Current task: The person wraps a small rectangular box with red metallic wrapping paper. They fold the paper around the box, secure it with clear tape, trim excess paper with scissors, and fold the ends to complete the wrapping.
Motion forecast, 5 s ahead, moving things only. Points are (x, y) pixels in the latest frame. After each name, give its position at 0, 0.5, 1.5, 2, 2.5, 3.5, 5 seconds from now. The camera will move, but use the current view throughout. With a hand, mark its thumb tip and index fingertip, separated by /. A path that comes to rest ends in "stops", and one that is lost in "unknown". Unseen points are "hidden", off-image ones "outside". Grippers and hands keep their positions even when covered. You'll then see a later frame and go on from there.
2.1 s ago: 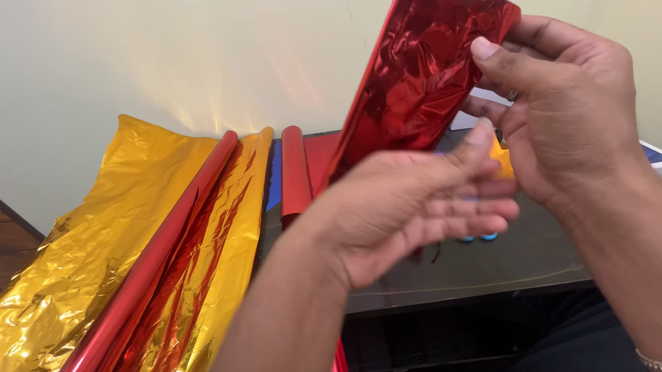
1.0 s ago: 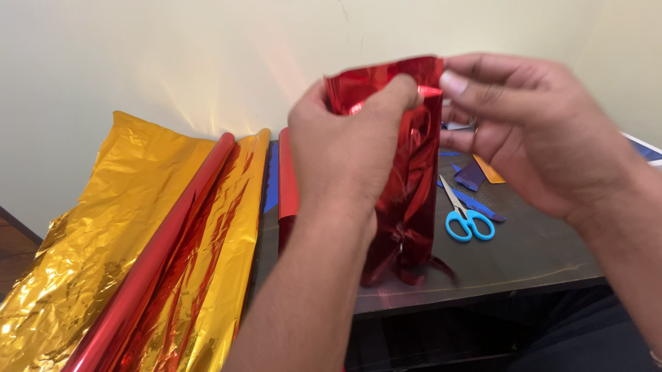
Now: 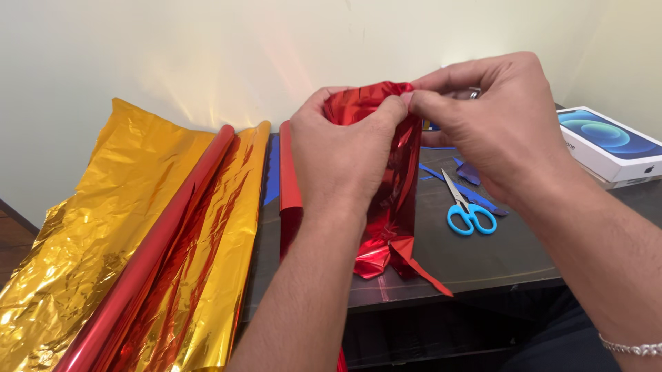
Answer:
box wrapped in red foil: (391, 184) (401, 185) (399, 189) (401, 190) stops
left hand: (402, 93)/(376, 106) (394, 108)/(359, 110) (395, 113)/(366, 114) (388, 118)/(358, 113) (391, 98)/(340, 114) (379, 113)/(337, 113) (386, 109)/(337, 110)
right hand: (412, 96)/(408, 96) (422, 104)/(419, 110) (410, 116)/(410, 111) (419, 139)/(408, 122) (422, 144)/(407, 129) (544, 140)/(536, 128) (530, 133)/(533, 144)

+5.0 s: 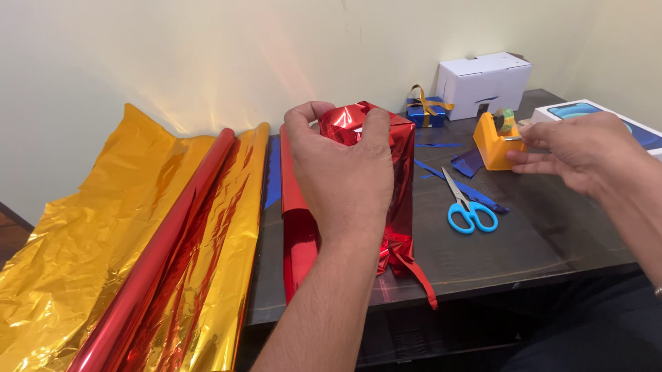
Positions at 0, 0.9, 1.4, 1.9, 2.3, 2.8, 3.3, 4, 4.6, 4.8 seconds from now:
piece of clear tape: hidden hidden hidden (512, 154) (454, 105) (402, 126) (404, 131) (406, 131) hidden hidden
left hand: (378, 110)/(330, 111) (377, 113)/(334, 113) (378, 119)/(334, 115) (379, 116)/(334, 112) stops
right hand: (526, 128)/(530, 139) (521, 152)/(534, 152) (520, 153)/(534, 156) (520, 161)/(539, 151) (477, 115)/(483, 93) (418, 116)/(415, 112) (417, 133)/(415, 140) (435, 160)/(405, 129) (499, 132)/(519, 128) (499, 131)/(518, 141)

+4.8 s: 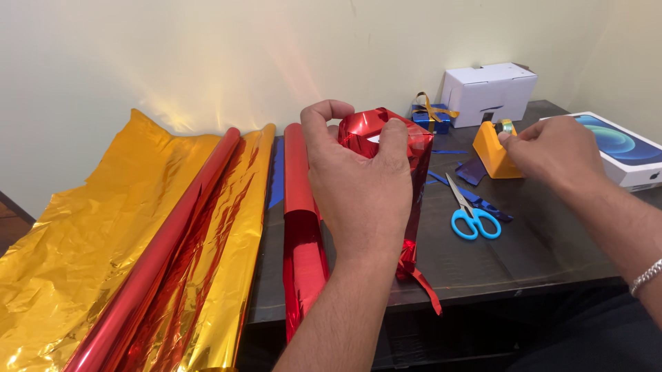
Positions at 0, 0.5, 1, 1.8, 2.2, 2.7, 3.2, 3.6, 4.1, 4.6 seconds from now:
box wrapped in red foil: (416, 191) (405, 191) (400, 195) (388, 190) stops
piece of clear tape: hidden hidden hidden hidden hidden hidden hidden (522, 145) (525, 146) (532, 157)
left hand: (394, 121)/(349, 113) (388, 100)/(354, 99) (403, 138)/(391, 134) (390, 130)/(346, 96) (390, 135)/(345, 103) stops
right hand: (505, 139)/(524, 149) (505, 139)/(524, 148) (505, 138)/(523, 145) (513, 135)/(519, 141) (515, 129)/(534, 134) (530, 123)/(533, 123) (548, 129)/(564, 125) (547, 139)/(543, 146) (542, 149)/(580, 135) (535, 161)/(564, 151)

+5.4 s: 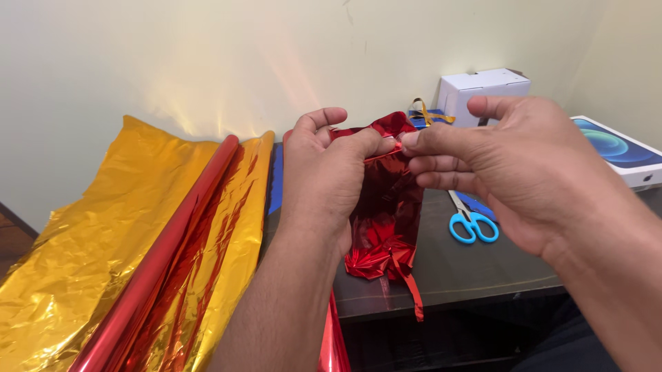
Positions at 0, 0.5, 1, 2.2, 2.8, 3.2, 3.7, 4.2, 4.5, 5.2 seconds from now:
box wrapped in red foil: (385, 198) (387, 200) (386, 200) (384, 199) (388, 198) (385, 200) (376, 195) (370, 202) (374, 201) (376, 205)
left hand: (383, 141)/(346, 112) (386, 141)/(348, 112) (388, 142)/(350, 115) (387, 141)/(349, 113) (389, 142)/(352, 112) (390, 139)/(353, 111) (343, 153)/(332, 141) (324, 140)/(326, 152) (329, 141)/(331, 153) (331, 138)/(337, 150)
right hand: (417, 138)/(465, 102) (424, 147)/(431, 144) (418, 146)/(430, 148) (405, 182)/(409, 144) (421, 129)/(411, 108) (399, 140)/(394, 117) (393, 141)/(395, 122) (385, 156)/(393, 137) (361, 121)/(342, 86) (335, 131)/(331, 127)

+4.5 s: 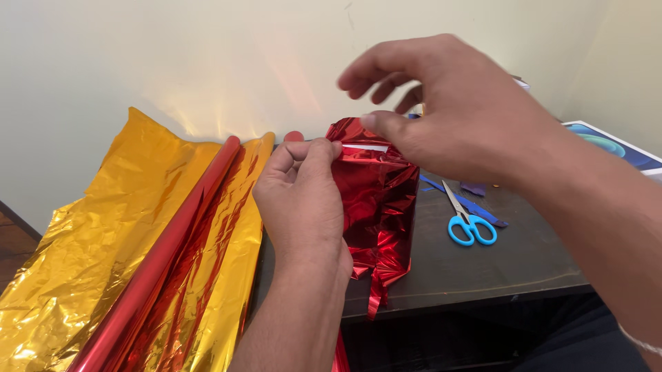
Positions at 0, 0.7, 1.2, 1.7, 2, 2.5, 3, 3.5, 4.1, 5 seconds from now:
left hand: (330, 142)/(332, 154) (333, 139)/(338, 151) (340, 138)/(332, 141) (333, 143)/(339, 151) (334, 140)/(338, 150) (334, 137)/(338, 141) (338, 133)/(336, 146) (326, 137)/(334, 142) (337, 140)/(335, 145) (340, 148)/(344, 148)
right hand: (363, 122)/(344, 87) (336, 132)/(333, 128) (346, 124)/(342, 129) (344, 130)/(342, 130) (346, 132)/(342, 131) (351, 125)/(329, 105) (349, 135)/(341, 132) (351, 137)/(340, 125) (365, 146)/(346, 141) (357, 161)/(345, 141)

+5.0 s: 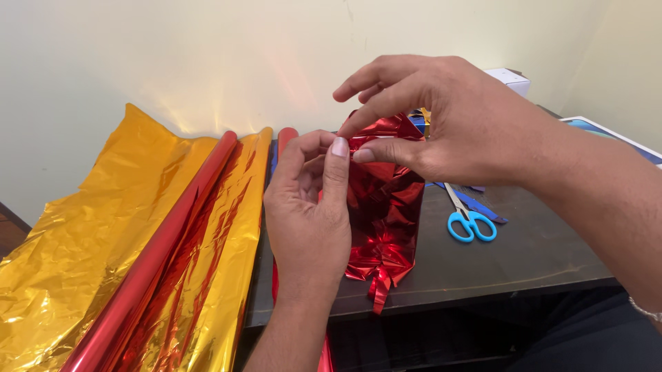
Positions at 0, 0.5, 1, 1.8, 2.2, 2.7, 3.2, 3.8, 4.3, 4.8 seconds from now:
box wrapped in red foil: (383, 200) (384, 201) (388, 203) (394, 199) stops
piece of clear tape: hidden hidden hidden hidden hidden hidden hidden (515, 141) (517, 149) (519, 158)
left hand: (341, 145)/(344, 144) (331, 134)/(346, 139) (342, 135)/(360, 144) stops
right hand: (358, 158)/(345, 137) (380, 151)/(356, 146) (388, 154)/(374, 134) (520, 147)/(523, 150) (511, 142)/(523, 148) (506, 144)/(522, 151) (520, 138)/(524, 141) (529, 141)/(531, 142) (530, 148)/(529, 153) (524, 159)/(527, 161)

